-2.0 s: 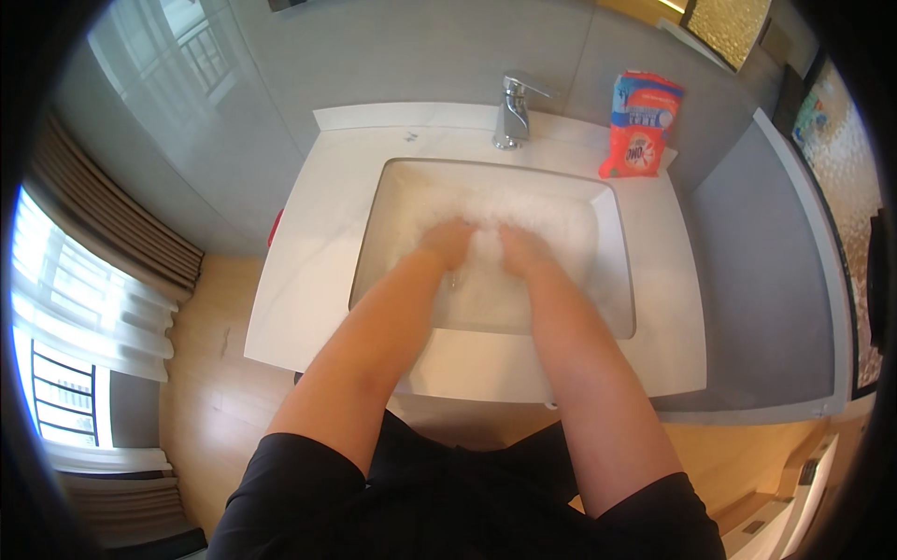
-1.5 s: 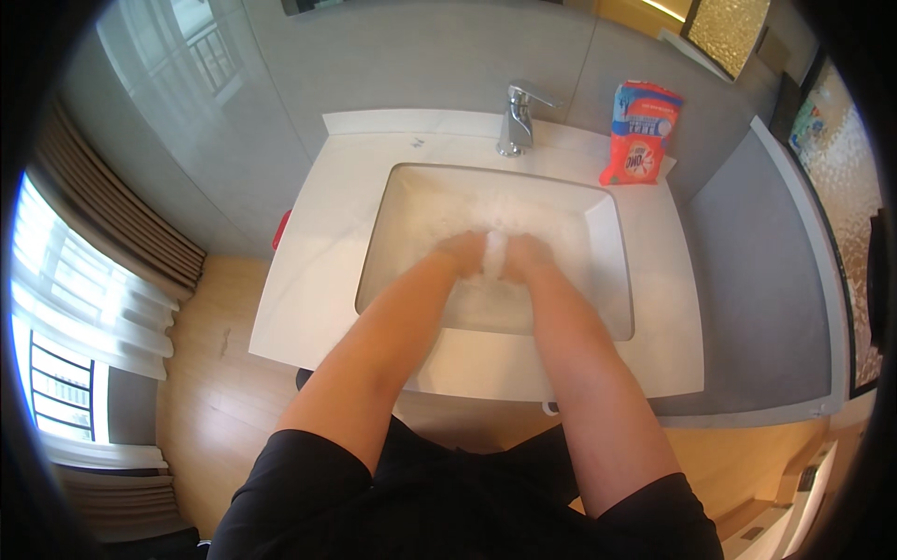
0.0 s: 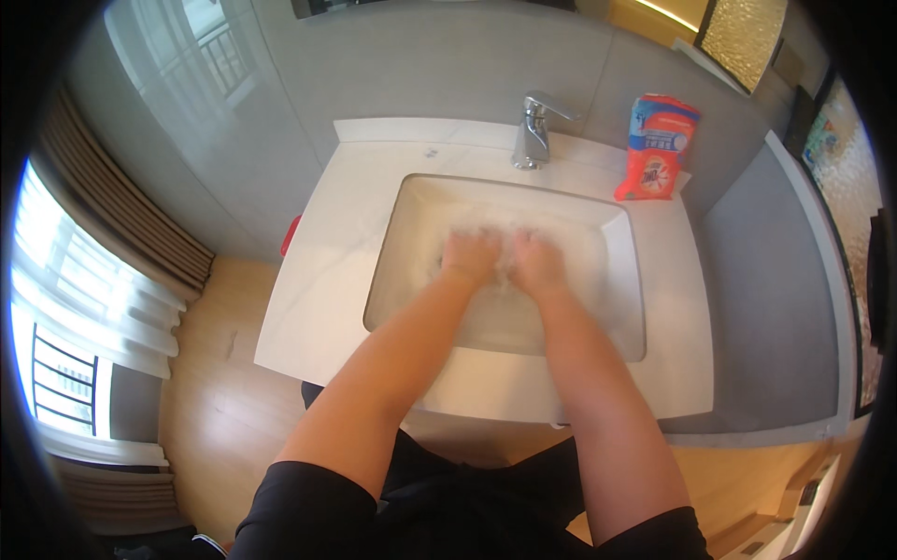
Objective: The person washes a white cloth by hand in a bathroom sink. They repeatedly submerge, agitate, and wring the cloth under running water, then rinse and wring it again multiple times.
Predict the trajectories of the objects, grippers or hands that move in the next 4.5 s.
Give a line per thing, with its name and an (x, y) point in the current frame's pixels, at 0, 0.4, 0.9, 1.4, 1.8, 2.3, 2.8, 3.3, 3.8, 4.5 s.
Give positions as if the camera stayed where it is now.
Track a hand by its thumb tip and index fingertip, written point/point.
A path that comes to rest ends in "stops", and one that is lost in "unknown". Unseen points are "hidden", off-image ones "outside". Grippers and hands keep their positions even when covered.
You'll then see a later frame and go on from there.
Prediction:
white cloth: (506, 256) (507, 266) (506, 279) (508, 241) (506, 265) (506, 281) (501, 240) (507, 277) (511, 242) (510, 233)
left hand: (484, 269)/(491, 242) (489, 289)/(501, 247) (485, 286)/(492, 279) (471, 249)/(478, 210) (483, 288)/(503, 249) (483, 293)/(491, 286) (481, 270)/(495, 237) (488, 291)/(494, 278) (502, 237)/(501, 230) (502, 196)/(527, 197)
right hand: (519, 268)/(520, 243) (520, 275)/(516, 249) (521, 282)/(518, 281) (535, 250)/(536, 231) (519, 279)/(517, 254) (516, 296)/(519, 287) (516, 264)/(515, 236) (511, 292)/(515, 280) (514, 237)/(518, 226) (494, 239)/(485, 235)

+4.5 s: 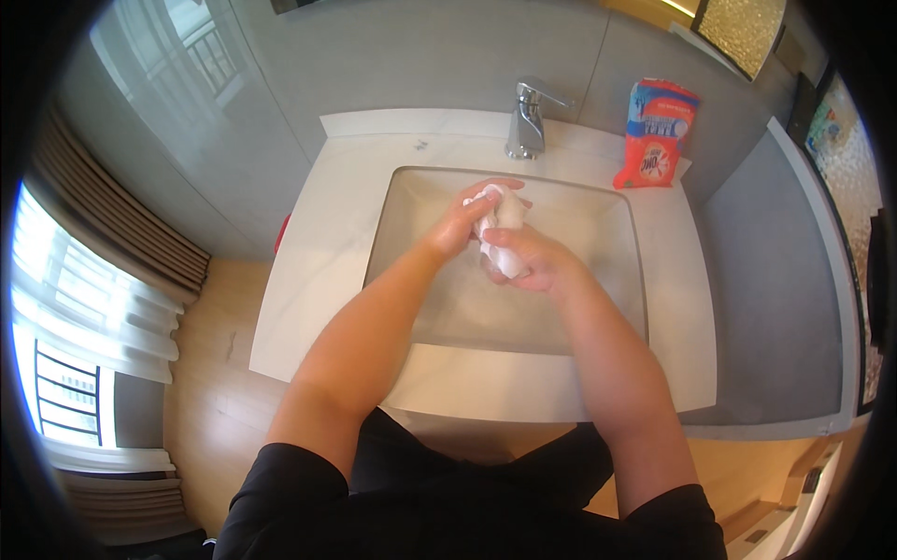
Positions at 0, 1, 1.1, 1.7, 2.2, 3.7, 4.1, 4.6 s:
white cloth: (503, 227) (485, 237) (487, 238) (502, 216) (518, 206) (511, 228) (503, 259) (506, 271)
left hand: (494, 188)/(520, 188) (485, 182)/(490, 218) (486, 184)/(490, 221) (503, 195)/(507, 199) (489, 226)/(484, 197) (474, 237)/(482, 209) (488, 278)/(494, 247) (493, 289)/(498, 277)
right hand: (487, 233)/(478, 229) (468, 267)/(489, 222) (467, 266)/(489, 223) (483, 242)/(478, 220) (537, 222)/(542, 210) (529, 241)/(530, 221) (518, 271)/(510, 244) (519, 283)/(519, 279)

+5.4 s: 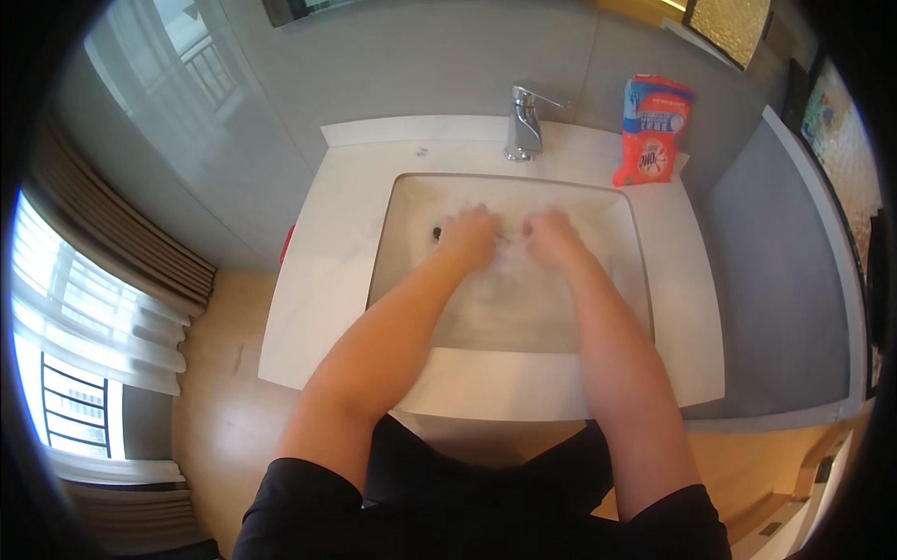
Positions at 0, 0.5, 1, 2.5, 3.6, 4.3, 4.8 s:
white cloth: (512, 245) (507, 256) (506, 263) (499, 235) (496, 245) (492, 240) (496, 236)
left hand: (483, 243)/(490, 228) (476, 263)/(483, 250) (480, 276)/(487, 266) (492, 200)/(468, 179) (511, 214)/(503, 209) (487, 207)/(475, 199) (487, 188)/(487, 192)
right hand: (534, 248)/(528, 230) (534, 265)/(525, 252) (531, 274)/(522, 267) (498, 199)/(484, 207) (465, 266)/(465, 251) (460, 254)/(467, 238) (481, 250)/(484, 241)

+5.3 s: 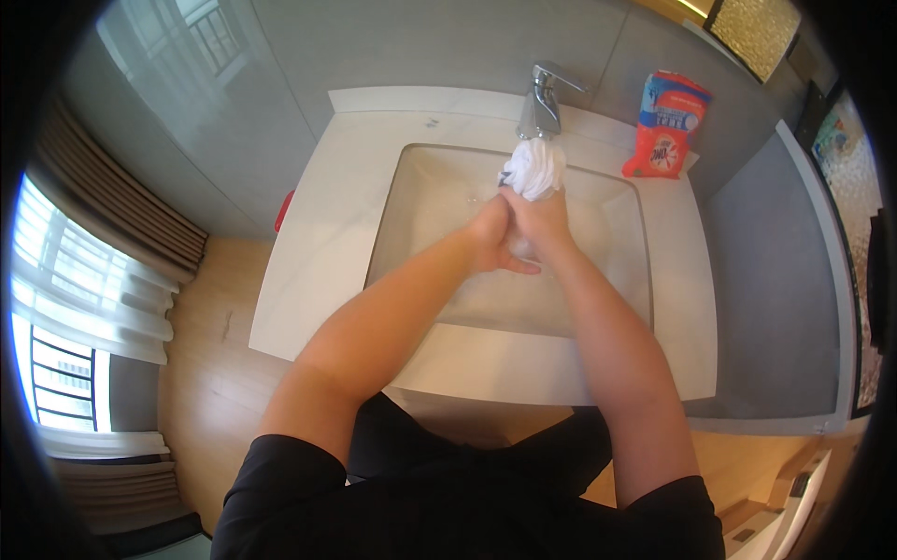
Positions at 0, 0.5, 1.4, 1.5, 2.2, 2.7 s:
white cloth: (534, 175) (536, 169) (501, 212) (503, 209) (528, 219) (526, 208)
left hand: (517, 189)/(545, 207) (523, 187)/(545, 198) (503, 181)/(484, 169) (499, 176)/(483, 168) (512, 194)/(510, 192) (486, 165)/(487, 176)
right hand: (504, 187)/(519, 172) (506, 182)/(519, 168) (496, 220)/(500, 210) (497, 215)/(501, 208) (532, 185)/(517, 193) (571, 178)/(556, 186)

